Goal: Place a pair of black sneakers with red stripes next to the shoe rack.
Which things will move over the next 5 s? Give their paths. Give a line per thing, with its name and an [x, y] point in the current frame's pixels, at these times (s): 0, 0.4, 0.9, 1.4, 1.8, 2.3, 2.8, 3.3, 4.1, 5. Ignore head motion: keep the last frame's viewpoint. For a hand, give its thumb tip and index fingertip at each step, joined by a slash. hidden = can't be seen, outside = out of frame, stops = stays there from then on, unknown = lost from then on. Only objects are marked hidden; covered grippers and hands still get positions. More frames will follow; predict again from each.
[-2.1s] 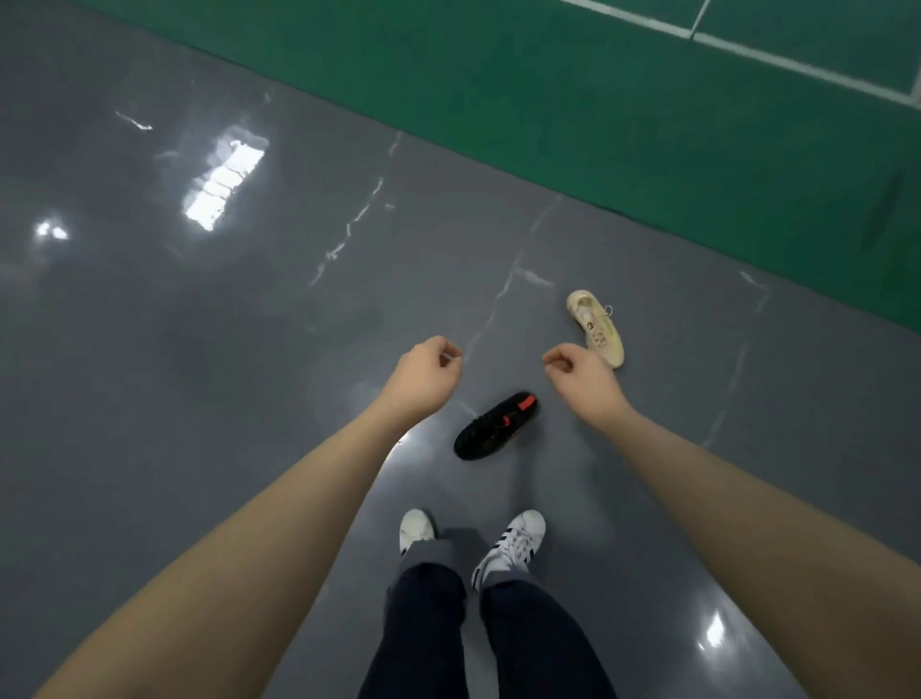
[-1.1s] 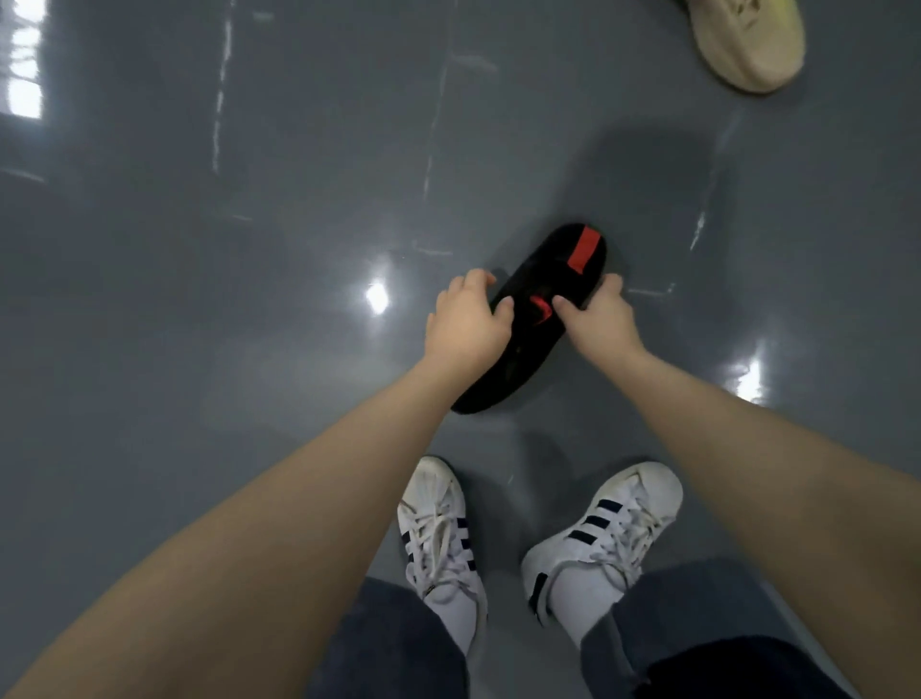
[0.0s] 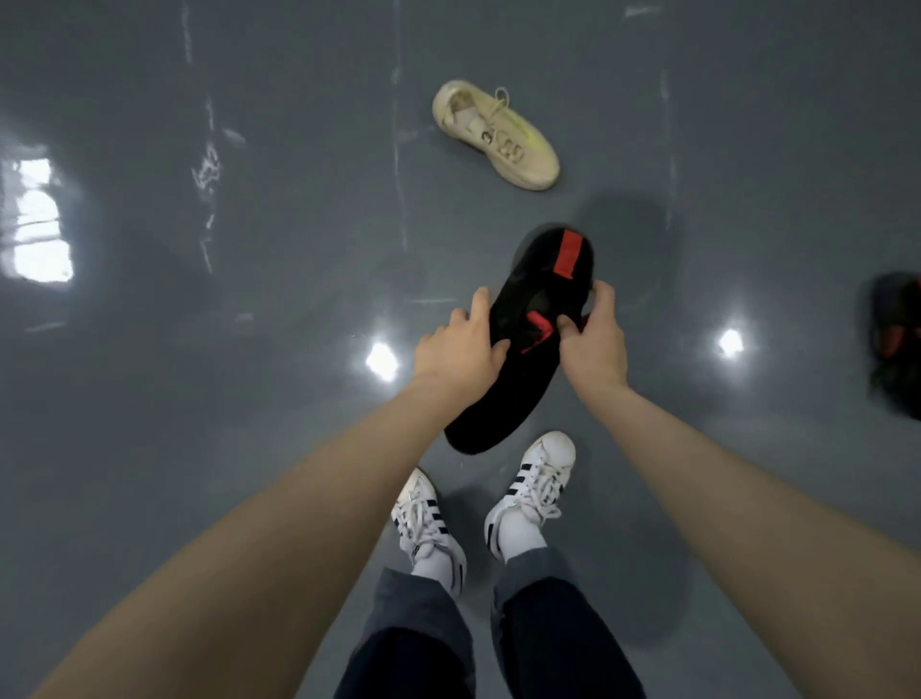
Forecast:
black sneaker with red stripe: [524, 339] [767, 326] outside outside outside outside outside outside outside hidden
black sneaker with red stripe: [898, 343] [898, 343] [898, 343] [898, 343] [898, 343] [898, 343] [894, 350] outside outside hidden
left hand: [504, 333]/[483, 287] [727, 295]/[823, 175] outside outside outside outside [910, 286]/outside outside outside unknown
right hand: [566, 315]/[579, 283] [841, 276]/[866, 222] outside outside outside outside [914, 359]/outside outside outside unknown

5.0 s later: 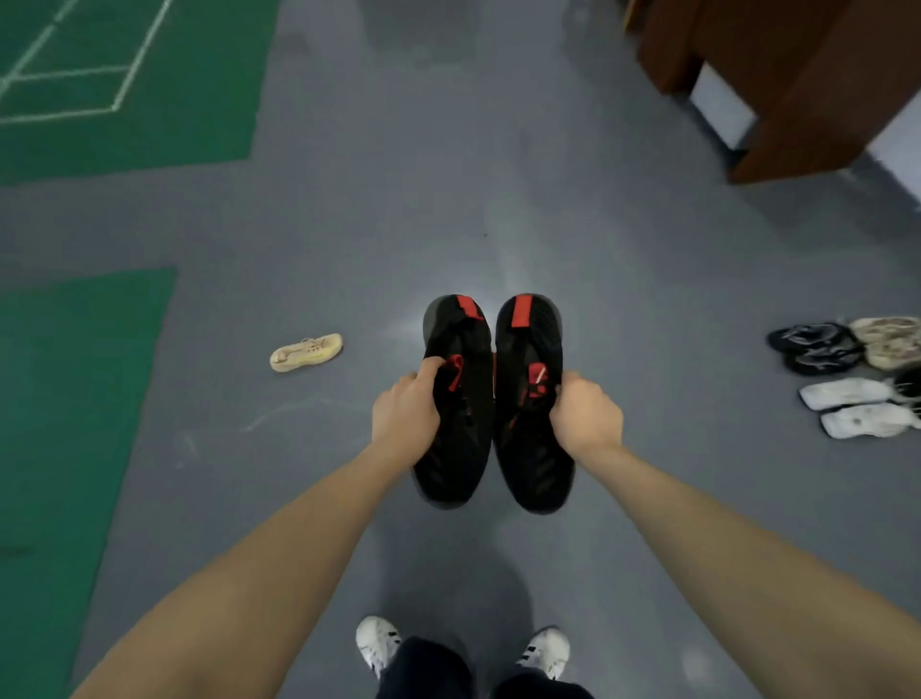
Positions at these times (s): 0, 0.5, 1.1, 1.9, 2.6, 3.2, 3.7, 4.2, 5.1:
black sneaker with red stripe: [458, 401] [818, 385] outside outside outside outside outside [920, 468] outside
black sneaker with red stripe: [532, 402] [860, 426] outside outside outside outside [920, 522] [893, 519] [882, 514]
left hand: [419, 385]/[436, 352] [770, 352]/[802, 323] outside outside outside outside outside [912, 461]/outside outside
right hand: [569, 392]/[564, 395] outside outside outside outside outside outside outside outside

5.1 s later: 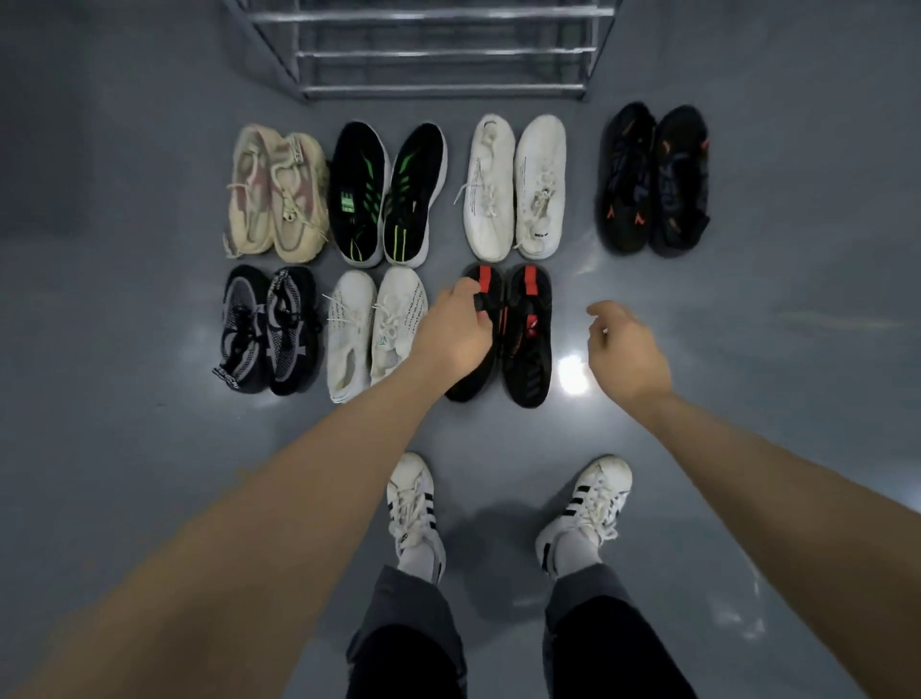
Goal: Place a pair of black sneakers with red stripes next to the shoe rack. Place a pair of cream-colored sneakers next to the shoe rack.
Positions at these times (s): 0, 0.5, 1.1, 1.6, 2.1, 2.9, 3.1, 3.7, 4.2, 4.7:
left hand: [482, 307]/[478, 282] [644, 69]/[631, 80] unknown
right hand: [605, 325]/[592, 304] outside/[882, 137] unknown

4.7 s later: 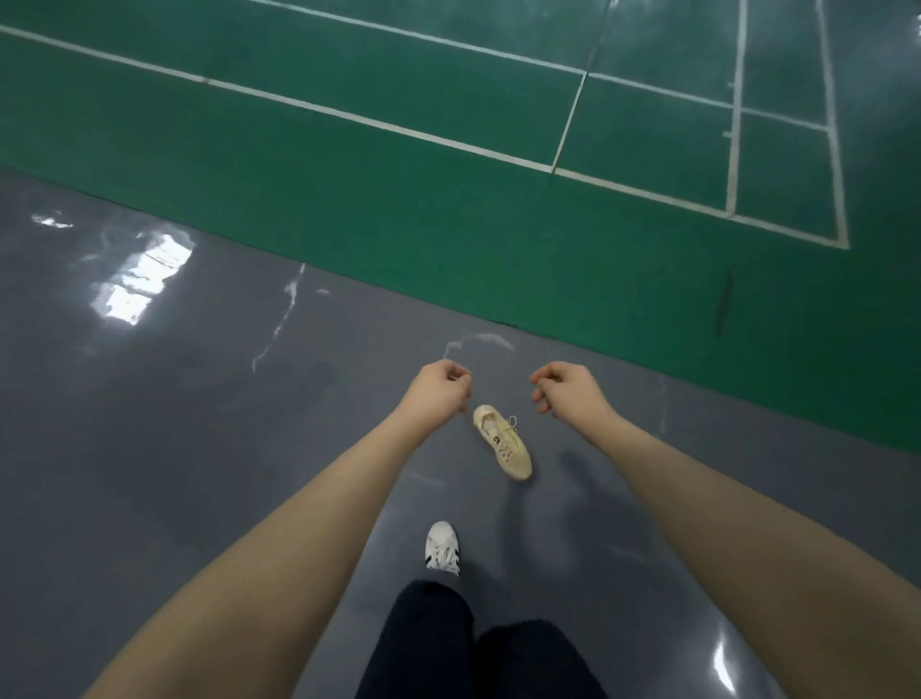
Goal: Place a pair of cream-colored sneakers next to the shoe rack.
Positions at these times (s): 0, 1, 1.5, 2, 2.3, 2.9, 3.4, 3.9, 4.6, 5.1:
cream sneaker with yellow stripe: [504, 442] [504, 442] [497, 441] [508, 415] [528, 402] [613, 437] [824, 550] outside outside outside
left hand: [463, 375]/[471, 378] [491, 413]/[487, 417] [488, 441]/[476, 440] [507, 415]/[495, 404] [517, 398]/[513, 393] [590, 421]/[596, 411] [804, 522]/[804, 513] outside outside outside
right hand: [552, 384]/[533, 384] [529, 418]/[523, 420] [508, 432]/[507, 432] [526, 413]/[523, 418] [549, 406]/[546, 412] [632, 450]/[632, 455] [849, 558]/[848, 570] outside outside outside

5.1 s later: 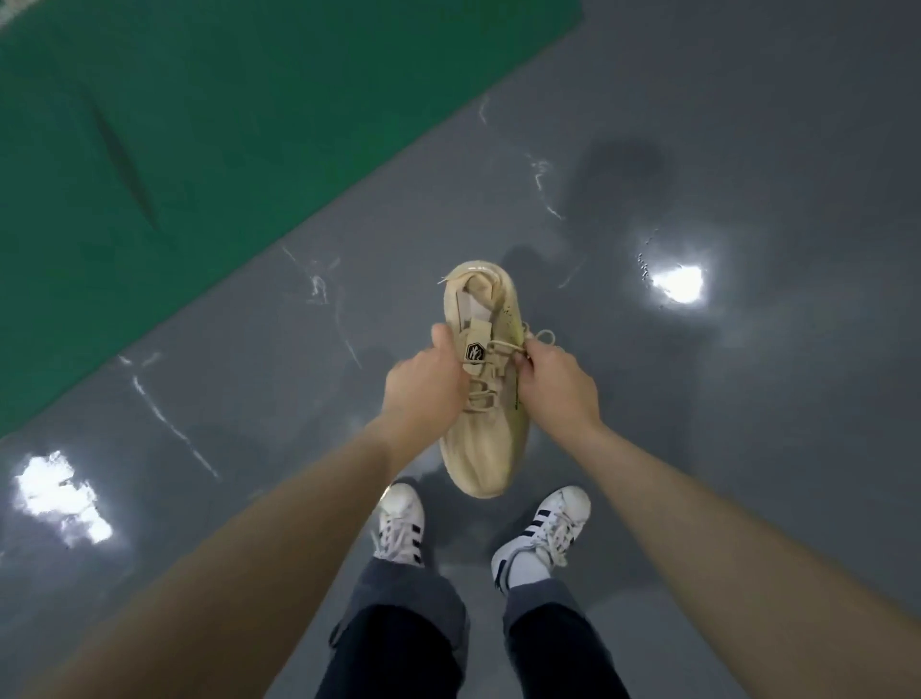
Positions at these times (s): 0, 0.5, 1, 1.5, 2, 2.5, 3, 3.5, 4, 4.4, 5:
cream sneaker with yellow stripe: [484, 378] [497, 373] [486, 375] [492, 375] [581, 311] outside hidden hidden hidden hidden hidden
cream sneaker with yellow stripe: [541, 371] [541, 371] [537, 368] [544, 378] [688, 356] hidden hidden hidden hidden hidden hidden
left hand: [450, 357]/[445, 353] [472, 367]/[468, 363] [466, 369]/[463, 367] [468, 365]/[472, 362] [539, 293]/[541, 271] unknown
right hand: [523, 346]/[522, 354] [543, 347]/[551, 354] [540, 367]/[547, 353] [563, 365]/[562, 354] [736, 338]/[730, 327] unknown

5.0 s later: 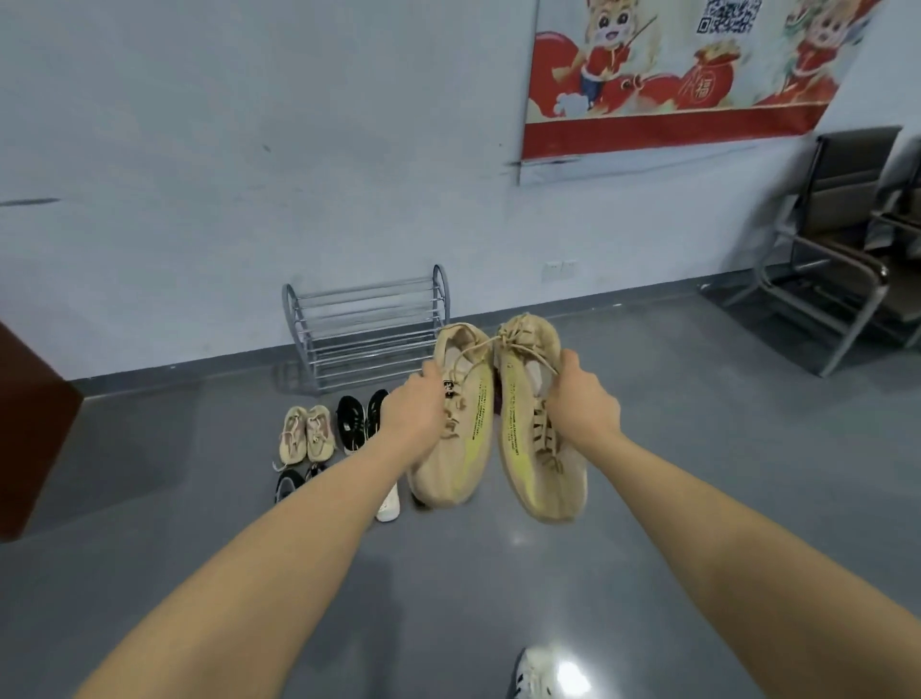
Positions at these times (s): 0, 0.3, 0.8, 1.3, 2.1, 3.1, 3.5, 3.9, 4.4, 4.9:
cream sneaker with yellow stripe: [459, 415] [497, 337] [473, 297] [494, 284] [503, 367] [483, 450] [484, 451] [484, 439] [500, 438] [499, 440]
cream sneaker with yellow stripe: [538, 417] [557, 333] [518, 300] [532, 287] [532, 370] [519, 434] stops
left hand: [425, 396]/[429, 370] [473, 328]/[467, 306] [459, 288]/[455, 273] [479, 278]/[473, 266] [490, 362]/[485, 359] [477, 442]/[471, 433] [477, 446]/[471, 438] [489, 425]/[492, 421] [505, 438]/[508, 429] [516, 452]/[505, 436]
right hand: [567, 380]/[564, 368] [578, 307]/[575, 290] [532, 277]/[529, 269] [541, 267]/[538, 266] [535, 350]/[533, 350] [510, 436]/[504, 432] [501, 439]/[510, 432] [522, 431]/[517, 426] [522, 440]/[527, 432] [520, 438]/[521, 438]

